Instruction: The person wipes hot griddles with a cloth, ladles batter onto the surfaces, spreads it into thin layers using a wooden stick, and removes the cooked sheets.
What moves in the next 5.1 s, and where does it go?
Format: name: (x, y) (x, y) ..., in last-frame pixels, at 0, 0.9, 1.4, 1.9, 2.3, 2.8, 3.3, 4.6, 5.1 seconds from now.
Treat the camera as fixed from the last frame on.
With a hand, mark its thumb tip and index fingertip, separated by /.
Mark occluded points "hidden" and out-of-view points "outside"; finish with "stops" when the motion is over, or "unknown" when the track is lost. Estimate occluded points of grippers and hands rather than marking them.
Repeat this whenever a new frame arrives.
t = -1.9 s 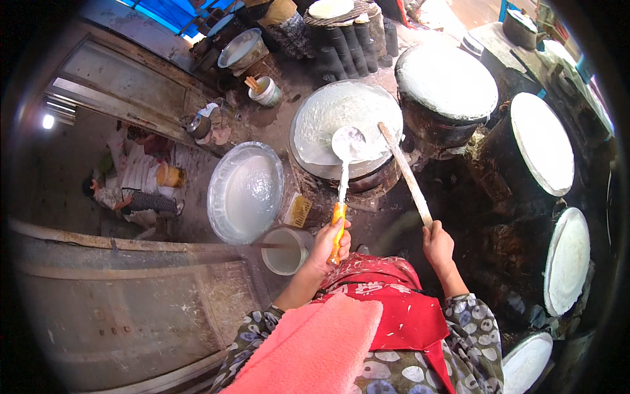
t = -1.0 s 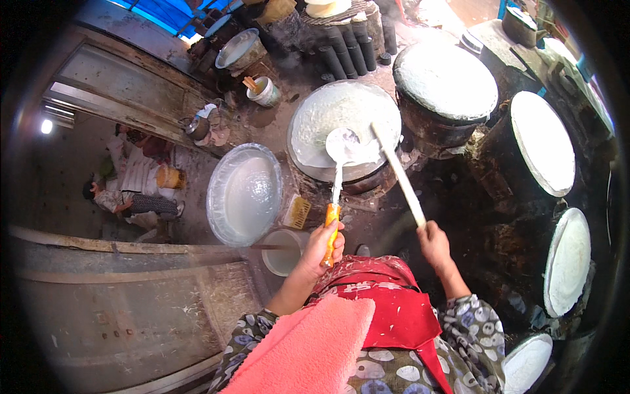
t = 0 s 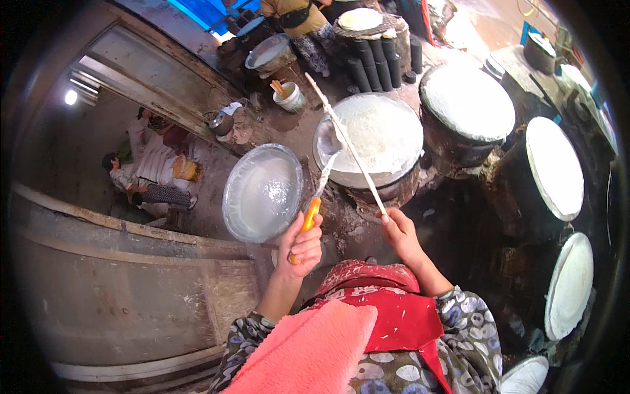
metal ladle with orange handle: (321, 187) (268, 163) (236, 225) (232, 224) (255, 194) (256, 193) (258, 178) (503, 201) (509, 229)
long flat wooden stick: (352, 151) (401, 196) (313, 179) (385, 164) (401, 185) (422, 172) (394, 186) (570, 231) hidden
left hand: (300, 216)/(316, 219) (258, 189)/(270, 186) (236, 245)/(244, 244) (230, 245)/(239, 243) (248, 216)/(255, 217) (246, 215)/(255, 216) (243, 201)/(253, 203) (475, 212)/(480, 226) (484, 231)/(484, 243)
right hand: (383, 217)/(379, 222) (416, 259)/(422, 260) (356, 192)/(354, 184) (401, 216)/(409, 221) (416, 234)/(424, 238) (424, 215)/(429, 224) (400, 230)/(404, 234) (559, 269)/(561, 271) unknown

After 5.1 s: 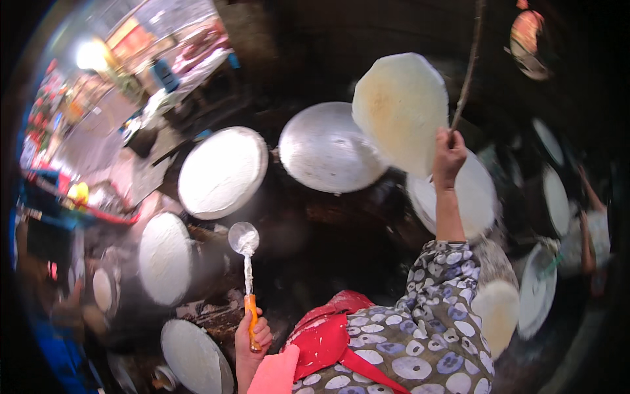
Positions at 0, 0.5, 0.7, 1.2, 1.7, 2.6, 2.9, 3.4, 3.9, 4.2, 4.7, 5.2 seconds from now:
metal ladle with orange handle: (248, 282) (293, 288) (306, 296) (315, 289) (242, 328) outside outside outside outside outside outside (311, 215)
long flat wooden stick: (469, 79) (551, 357) (505, 359) (469, 268) (297, 259) (272, 389) (280, 389) outside outside outside (247, 327) (386, 216)
thin round cooked sheet: (401, 111) (514, 311) (492, 318) stops
left hand: (248, 312)/(258, 312) (278, 308)/(286, 315) (291, 314)/(299, 321) (296, 312)/(306, 318) (264, 360)/(270, 356) outside outside outside outside outside outside (298, 245)/(314, 256)
right hand: (442, 131)/(442, 139) (523, 349)/(522, 346) (488, 358)/(485, 358) (460, 291)/(461, 292) (332, 288)/(345, 289) (301, 380)/(297, 376) (310, 386)/(307, 383) outside outside outside (291, 347)/(297, 350) (385, 249)/(381, 250)

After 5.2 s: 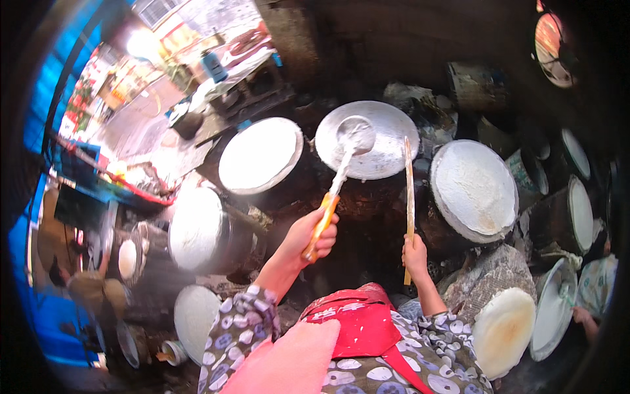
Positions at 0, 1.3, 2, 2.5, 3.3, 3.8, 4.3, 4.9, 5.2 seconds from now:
metal ladle with orange handle: (337, 184) hidden (317, 126) (305, 141) (290, 156) (291, 154) (296, 156) (296, 154) (284, 156)
long flat wooden stick: (411, 207) (399, 147) (398, 135) (373, 137) (366, 143) (375, 147) (372, 161) (334, 175) (367, 186)
right hand: (407, 239)/(404, 239) (385, 182)/(388, 183) (398, 170)/(398, 171) (394, 172)/(394, 173) (401, 166)/(400, 167) (411, 161)/(411, 161) (416, 181)/(417, 182) (345, 202)/(347, 206) (358, 222)/(356, 224)

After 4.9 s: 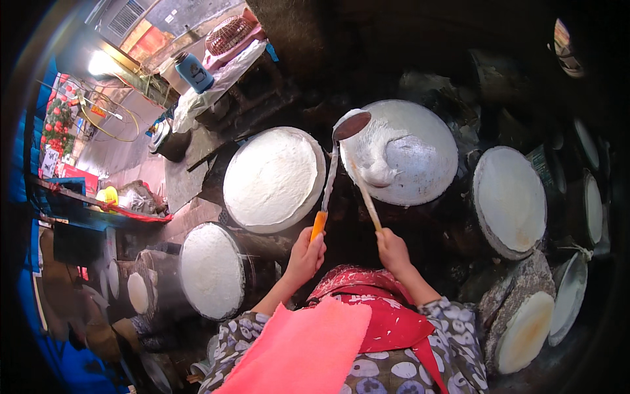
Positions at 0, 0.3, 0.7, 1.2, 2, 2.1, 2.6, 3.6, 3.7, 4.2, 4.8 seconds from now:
metal ladle with orange handle: (328, 191) (314, 197) (322, 191) (337, 188) (352, 182) (342, 184) (352, 185) (339, 171) (347, 169) (323, 168) (314, 174)
long flat wooden stick: (368, 201) (408, 213) (417, 215) (420, 223) (420, 161) (448, 168) (442, 174) (444, 176) (415, 186) (353, 144) (401, 196)
left hand: (321, 237)/(324, 236) (306, 236)/(314, 238) (315, 230)/(319, 233) (326, 224)/(330, 229) (341, 218)/(346, 225) (335, 219)/(341, 225) (339, 216)/(348, 225) (334, 194)/(337, 204) (341, 193)/(342, 204) (313, 193)/(329, 198) (290, 199)/(305, 204)
right hand: (386, 234)/(386, 237) (403, 255)/(399, 256) (411, 255)/(408, 255) (429, 257)/(427, 259) (439, 201)/(440, 205) (448, 214)/(448, 218) (442, 214)/(443, 218) (438, 214)/(438, 216) (414, 232)/(417, 236) (371, 207)/(376, 212) (413, 214)/(418, 218)

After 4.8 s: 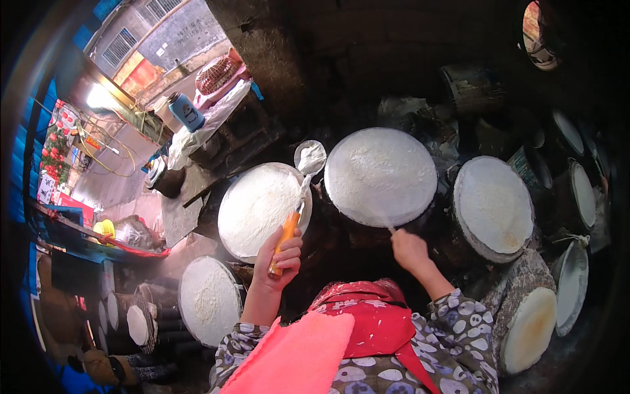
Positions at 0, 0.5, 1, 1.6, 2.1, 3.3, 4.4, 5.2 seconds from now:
metal ladle with orange handle: (300, 204) (304, 227) (331, 241) (408, 228) (401, 229) (423, 234) (410, 226) (352, 261)
long flat wooden stick: (386, 219) (416, 224) (458, 244) (516, 298) (526, 203) (560, 276) (528, 269) (514, 194)
thin round cooked sheet: (494, 206) (494, 206) (494, 206) (494, 206) (495, 204) (570, 335) (540, 325) (540, 325)
left hand: (280, 228)/(294, 231) (285, 250)/(298, 256) (308, 261)/(320, 271) (381, 244)/(392, 256) (374, 251)/(391, 261) (391, 243)/(404, 257) (380, 245)/(395, 256) (336, 296)/(355, 297)
right hand: (399, 235)/(404, 238) (412, 264)/(418, 268) (460, 295)/(467, 301) (500, 340)/(502, 346) (528, 235)/(527, 244) (553, 334)/(553, 335) (509, 283)/(502, 289) (510, 210)/(507, 215)

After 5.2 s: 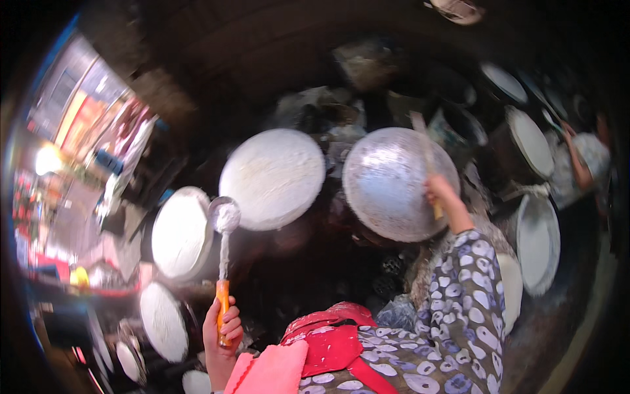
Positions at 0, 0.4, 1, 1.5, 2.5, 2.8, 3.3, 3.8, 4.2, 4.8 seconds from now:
metal ladle with orange handle: (223, 268) (198, 342) outside outside outside outside outside (386, 236) (428, 204) (395, 153)
long flat wooden stick: (429, 163) (400, 187) (249, 306) (258, 333) (230, 369) (232, 360) (316, 283) (436, 236) (438, 242) (436, 215)
left hand: (216, 299)/(230, 299) (211, 368)/(225, 358) outside outside outside outside outside (360, 277)/(367, 269) (408, 231)/(407, 216) (372, 179)/(374, 158)
right hand: (428, 181)/(426, 187) (404, 209)/(403, 216) (304, 323)/(303, 316) (310, 343)/(310, 339) (274, 369)/(280, 368) (277, 363)/(281, 364) (337, 311)/(334, 309) (421, 268)/(418, 265) (419, 268)/(417, 271) (413, 244)/(411, 250)

